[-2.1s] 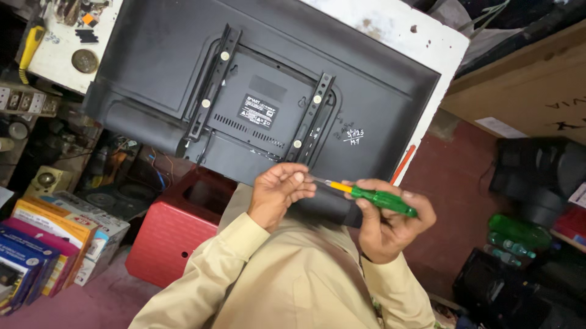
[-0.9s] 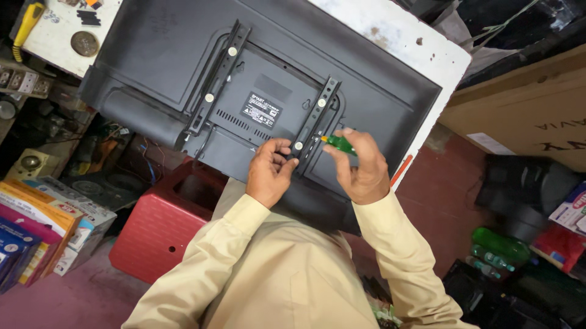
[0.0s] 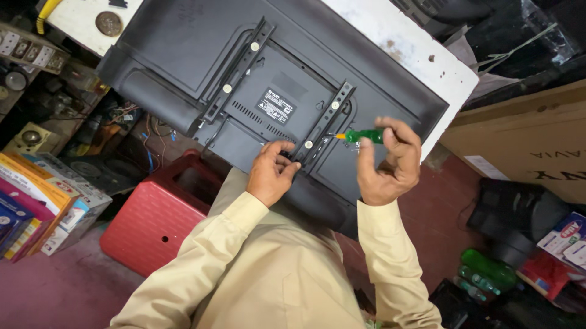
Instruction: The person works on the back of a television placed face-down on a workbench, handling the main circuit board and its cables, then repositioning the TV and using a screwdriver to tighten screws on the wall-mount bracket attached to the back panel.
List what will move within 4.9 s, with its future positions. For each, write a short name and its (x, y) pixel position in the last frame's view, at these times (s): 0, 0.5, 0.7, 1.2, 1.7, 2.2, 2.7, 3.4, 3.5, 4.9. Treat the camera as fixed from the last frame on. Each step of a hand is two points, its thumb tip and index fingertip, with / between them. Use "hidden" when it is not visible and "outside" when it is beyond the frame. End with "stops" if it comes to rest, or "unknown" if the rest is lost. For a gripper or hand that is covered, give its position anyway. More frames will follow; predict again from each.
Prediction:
left hand: (297, 163)/(292, 146) (296, 166)/(293, 148) (297, 166)/(293, 148) (297, 167)/(293, 149) (296, 165)/(294, 150) (248, 184)/(243, 178) (239, 166)/(236, 156) stops
right hand: (367, 140)/(384, 144) (370, 130)/(387, 144) (375, 133)/(385, 140) (359, 131)/(383, 144) (367, 134)/(383, 145) (381, 139)/(397, 143) (376, 139)/(397, 156) (363, 144)/(380, 158) (364, 143)/(381, 153) (360, 136)/(377, 144)

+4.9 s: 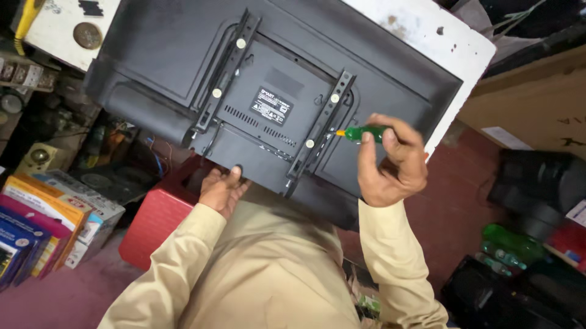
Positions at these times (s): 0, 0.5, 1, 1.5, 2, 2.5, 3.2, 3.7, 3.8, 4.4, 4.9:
green-handled screwdriver: (355, 133) (356, 136) (357, 134) (358, 138) (361, 135) (425, 165) (438, 198) (433, 226) (418, 228) (393, 212) (368, 214)
left hand: (238, 168)/(236, 158) (237, 164)/(234, 155) (238, 164)/(236, 154) (238, 164)/(235, 154) (238, 165)/(232, 159) (287, 168)/(283, 154) (348, 145)/(352, 143) (339, 184)/(340, 179) (334, 192)/(336, 188) (321, 191)/(323, 189) (305, 197)/(307, 195)
right hand: (364, 133)/(383, 141) (367, 130)/(389, 143) (365, 133)/(385, 141) (363, 133)/(388, 142) (366, 137)/(389, 137) (444, 169)/(472, 168) (454, 204)/(482, 207) (467, 241)/(482, 235) (450, 243)/(464, 236) (422, 224)/(440, 217) (379, 224)/(409, 210)

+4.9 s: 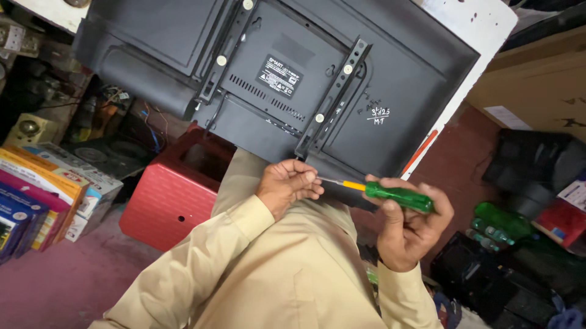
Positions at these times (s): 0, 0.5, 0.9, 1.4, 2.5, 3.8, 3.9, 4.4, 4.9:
green-handled screwdriver: (379, 191) (355, 171) (344, 166) (335, 165) (335, 160) (343, 151) (354, 152) (339, 137) (342, 79)
left hand: (311, 173)/(313, 171) (290, 172)/(288, 168) (282, 170)/(281, 169) (288, 156)/(289, 152) (364, 117)/(371, 112) (279, 160)/(280, 156) (283, 157)/(284, 152) (275, 136)/(280, 132) (273, 93)/(279, 76)
right hand: (390, 201)/(422, 188) (368, 177)/(380, 174) (353, 173)/(361, 167) (346, 179)/(355, 171) (336, 170)/(353, 175) (340, 157)/(370, 148) (351, 153)/(383, 149) (344, 142)/(396, 138) (343, 87)/(399, 73)

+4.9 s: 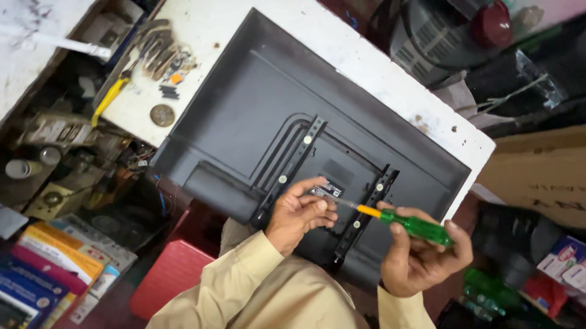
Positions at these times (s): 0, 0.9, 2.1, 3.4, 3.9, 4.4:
green-handled screwdriver: (395, 218) (375, 160) (381, 145) (377, 153) stops
left hand: (321, 204)/(323, 187) (300, 184)/(300, 174) (381, 236)/(376, 223) (313, 200)/(317, 198) (305, 190)/(310, 186) (300, 185)/(305, 181)
right hand: (395, 223)/(443, 226) (371, 161)/(400, 151) (370, 152)/(381, 163) (387, 150)/(407, 165) (385, 149)/(403, 167) (383, 153)/(396, 162)

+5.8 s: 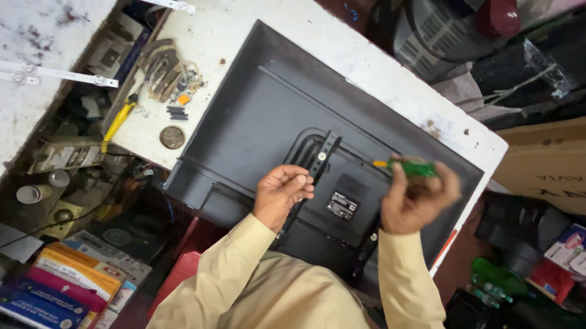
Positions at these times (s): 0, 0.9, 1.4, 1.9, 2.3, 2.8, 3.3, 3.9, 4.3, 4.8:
green-handled screwdriver: (396, 166) (364, 169) (348, 144) (336, 141) hidden hidden hidden hidden hidden (329, 136)
left hand: (302, 177)/(304, 172) (308, 171)/(310, 165) (291, 172)/(286, 160) (287, 177)/(285, 168) (308, 215)/(311, 200) (383, 237)/(399, 225) (394, 204)/(397, 206) (372, 242)/(378, 234) (313, 224)/(314, 211) (321, 210)/(319, 209)
right hand: (396, 165)/(435, 165) (365, 173)/(415, 162) (351, 149)/(371, 136) (334, 141)/(351, 121) (319, 144)/(336, 141) (327, 128)/(338, 128) (306, 124)/(317, 125) (309, 130)/(328, 142) (303, 135)/(323, 135) (336, 128)/(347, 133)

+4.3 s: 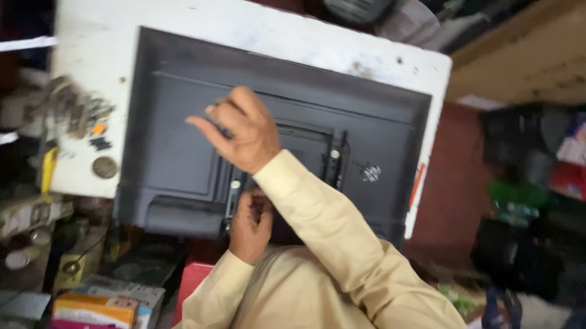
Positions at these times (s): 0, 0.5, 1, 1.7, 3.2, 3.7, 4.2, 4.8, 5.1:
green-handled screwdriver: hidden (238, 116) (246, 102) (224, 115) (234, 115) (369, 172) (413, 190) (414, 179) (392, 154)
left hand: (269, 205)/(266, 191) (264, 189)/(263, 189) (256, 186)/(255, 184) (261, 197)/(261, 193) (243, 193)/(242, 187) (294, 182)/(295, 176) (331, 184)/(332, 179) (342, 180)/(342, 166) (325, 187)/(320, 174)
right hand: (199, 125)/(217, 118) (241, 105)/(251, 107) (256, 103)/(262, 100) (232, 109)/(238, 105) (215, 110)/(227, 102) (373, 169)/(415, 151) (418, 191)/(460, 181) (417, 180)/(458, 169) (393, 157)/(418, 149)

